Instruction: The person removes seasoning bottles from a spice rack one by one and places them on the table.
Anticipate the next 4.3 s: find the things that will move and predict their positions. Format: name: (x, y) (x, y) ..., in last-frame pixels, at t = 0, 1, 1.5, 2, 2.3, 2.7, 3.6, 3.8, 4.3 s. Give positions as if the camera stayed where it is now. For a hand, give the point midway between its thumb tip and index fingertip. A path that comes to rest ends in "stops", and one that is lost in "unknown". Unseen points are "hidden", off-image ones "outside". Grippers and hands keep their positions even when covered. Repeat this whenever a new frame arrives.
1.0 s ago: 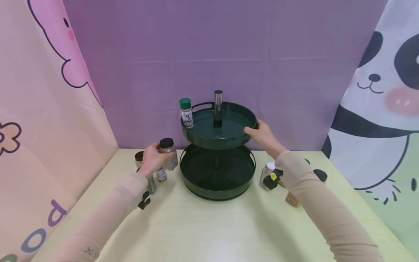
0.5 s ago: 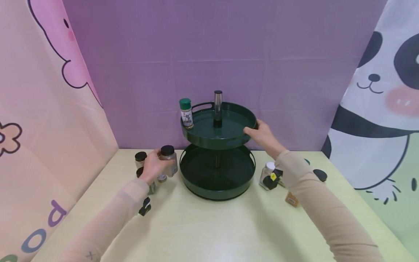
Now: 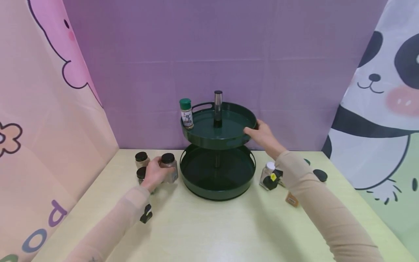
glass spice jar with black lid: (169, 168) (168, 174) (169, 176) (169, 178) stops
left hand: (170, 163) (169, 169) (169, 171) (169, 172) (169, 173) (169, 174) (169, 159) (167, 147) (169, 118)

